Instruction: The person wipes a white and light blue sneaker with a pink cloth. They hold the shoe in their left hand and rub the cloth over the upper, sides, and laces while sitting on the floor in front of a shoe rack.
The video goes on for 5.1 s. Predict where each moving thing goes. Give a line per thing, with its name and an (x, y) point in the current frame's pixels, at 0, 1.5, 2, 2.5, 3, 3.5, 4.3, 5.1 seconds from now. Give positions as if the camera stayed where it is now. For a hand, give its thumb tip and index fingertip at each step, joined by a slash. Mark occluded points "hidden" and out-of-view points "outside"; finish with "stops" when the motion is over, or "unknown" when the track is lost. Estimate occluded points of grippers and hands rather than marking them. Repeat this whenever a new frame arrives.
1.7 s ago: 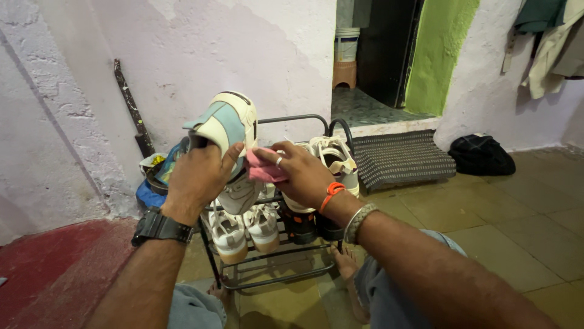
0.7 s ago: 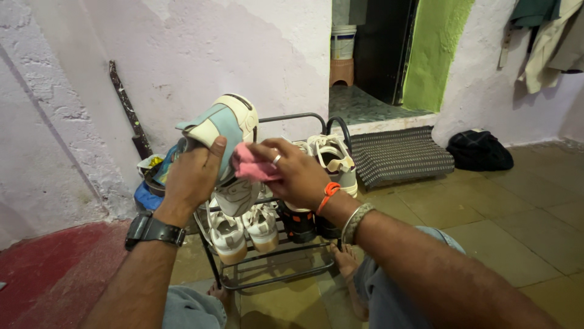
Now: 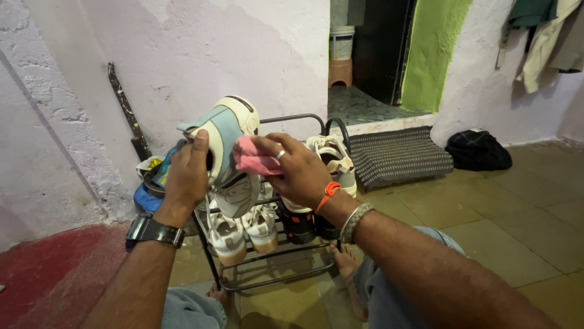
pink cloth: (255, 157) (253, 152) (270, 133) (262, 152) (257, 164) (260, 159) (260, 164) (248, 182)
left hand: (201, 133)/(209, 161) (223, 136)/(227, 151) (224, 135)/(224, 146) (207, 130)/(210, 138) (202, 129)/(207, 143) (206, 129)/(210, 145) stops
right hand: (266, 175)/(256, 137) (259, 167)/(250, 135) (277, 152)/(275, 112) (269, 167)/(259, 134) (267, 180)/(249, 148) (268, 175)/(257, 142) (269, 177)/(255, 147) (257, 195)/(238, 165)

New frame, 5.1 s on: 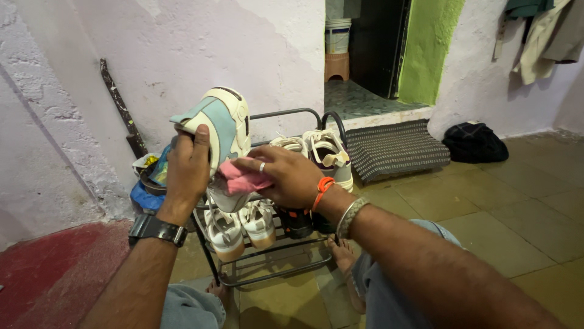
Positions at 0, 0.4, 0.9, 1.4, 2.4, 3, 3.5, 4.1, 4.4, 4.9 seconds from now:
pink cloth: (245, 177) (245, 170) (243, 179) (255, 161) (256, 153) (250, 159) (251, 166) (239, 191) (248, 177) (251, 168)
left hand: (202, 126)/(203, 137) (202, 127)/(201, 136) (197, 127)/(196, 132) (206, 128)/(204, 139) (226, 157)/(208, 169) (229, 156)/(212, 162) (224, 153)/(206, 164) (221, 151)/(204, 155) stops
right hand: (254, 190)/(234, 160) (257, 186)/(237, 152) (255, 193)/(236, 164) (267, 175)/(250, 146) (265, 167)/(255, 136) (264, 174)/(246, 143) (264, 184)/(246, 150) (253, 203)/(231, 177) (259, 192)/(242, 163) (263, 183)/(249, 154)

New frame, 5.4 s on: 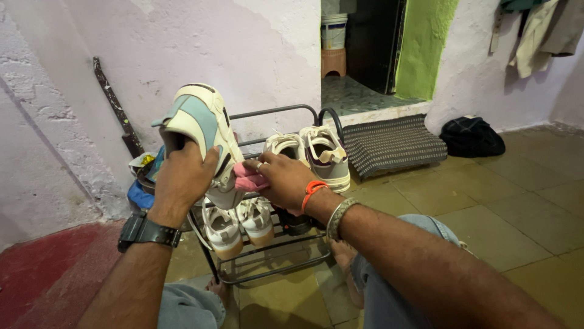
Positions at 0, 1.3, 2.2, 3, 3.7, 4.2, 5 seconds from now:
white and light blue sneaker: (203, 130) (201, 130) (201, 132) (196, 135) (174, 151) (167, 147) (183, 130)
pink cloth: (248, 178) (237, 180) (235, 195) (247, 181) (248, 157) (249, 153) (249, 145)
left hand: (215, 148)/(197, 152) (216, 146)/(198, 150) (216, 146)/(198, 155) (223, 166)/(211, 169) (183, 146)/(179, 146) (165, 137)/(160, 136) (209, 148)/(199, 147)
right hand: (259, 190)/(245, 164) (247, 196)/(236, 167) (251, 205)/(232, 182) (257, 193)/(247, 169) (257, 171)/(250, 144) (260, 165)/(254, 137) (260, 160)/(256, 127)

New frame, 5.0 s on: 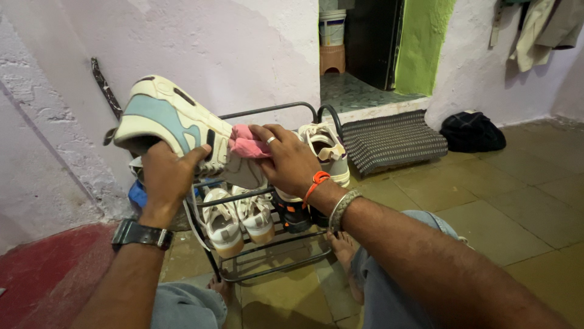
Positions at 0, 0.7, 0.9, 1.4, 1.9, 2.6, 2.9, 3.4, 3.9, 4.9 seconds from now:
white and light blue sneaker: (181, 130) (170, 144) (174, 149) (187, 148) (200, 131) (210, 124) (216, 123) (194, 126) (192, 125) (211, 139)
pink cloth: (247, 143) (248, 141) (249, 141) (250, 139) (259, 125) (256, 121) (259, 116) (261, 119) (271, 118) (293, 108)
left hand: (207, 147)/(197, 147) (176, 138)/(170, 134) (167, 140)/(161, 136) (158, 144)/(169, 139) (201, 153)/(202, 138) (206, 151)/(209, 131) (201, 143)/(211, 125) (224, 152)/(224, 152) (259, 161)/(246, 165) (200, 140)/(203, 133)
right hand: (258, 159)/(253, 126) (257, 158)/(254, 124) (257, 158)/(254, 125) (258, 157)/(256, 123) (264, 145)/(269, 108) (261, 143)/(265, 102) (266, 138)/(273, 96) (263, 139)/(275, 99) (266, 135)/(284, 94) (292, 117)/(309, 83)

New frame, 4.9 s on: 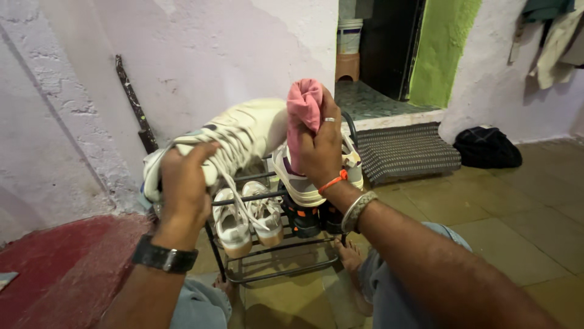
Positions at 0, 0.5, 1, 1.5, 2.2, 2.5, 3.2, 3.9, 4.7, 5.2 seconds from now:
white and light blue sneaker: (224, 142) (253, 132) (217, 124) (225, 136) (225, 121) (216, 130) (218, 147) (217, 129) (224, 142) (195, 142)
pink cloth: (304, 114) (290, 159) (313, 111) (294, 117) (259, 136) (274, 121) (284, 105) (255, 141) (262, 137) (236, 180)
left hand: (213, 143)/(216, 136) (223, 152)/(231, 160) (202, 138)/(210, 127) (229, 149)/(235, 133) (210, 141)/(218, 132) (228, 147)/(231, 131) (245, 167)/(250, 167) (181, 144)/(201, 135) (185, 147)/(204, 141) (157, 151)/(177, 142)
right hand: (303, 123)/(320, 90) (295, 126)/(305, 102) (310, 103)/(330, 86) (289, 125)/(308, 91) (263, 152)/(266, 112) (276, 135)/(284, 99) (286, 122)/(295, 82) (265, 158)/(269, 112) (264, 147)/(265, 111) (248, 199)/(228, 162)

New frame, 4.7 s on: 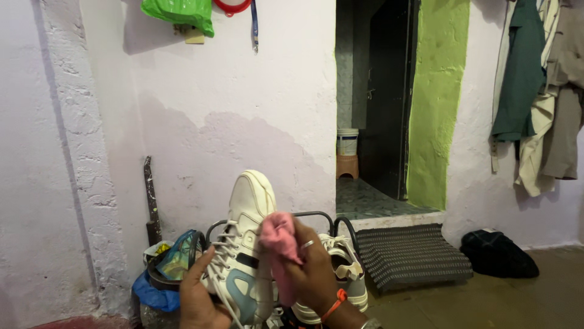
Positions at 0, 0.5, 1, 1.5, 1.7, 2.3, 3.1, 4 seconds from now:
white and light blue sneaker: (244, 245) (218, 243) (242, 244) (248, 255) (246, 252) (242, 251) (228, 244) (237, 240)
pink cloth: (280, 245) (252, 287) (279, 244) (287, 257) (289, 253) (276, 253) (265, 289) (264, 302)
left hand: (209, 249)/(226, 242) (184, 251)/(202, 242) (212, 247)/(225, 247) (231, 256)/(249, 264) (240, 264)/(251, 265) (234, 259)/(242, 255) (219, 256)/(229, 252) (243, 277)/(248, 264)
right hand: (281, 255)/(284, 221) (262, 308)/(247, 267) (280, 254)/(286, 226) (291, 249)/(292, 231) (292, 246)/(294, 230) (273, 272)/(283, 227) (270, 312)/(258, 266) (268, 322)/(253, 272)

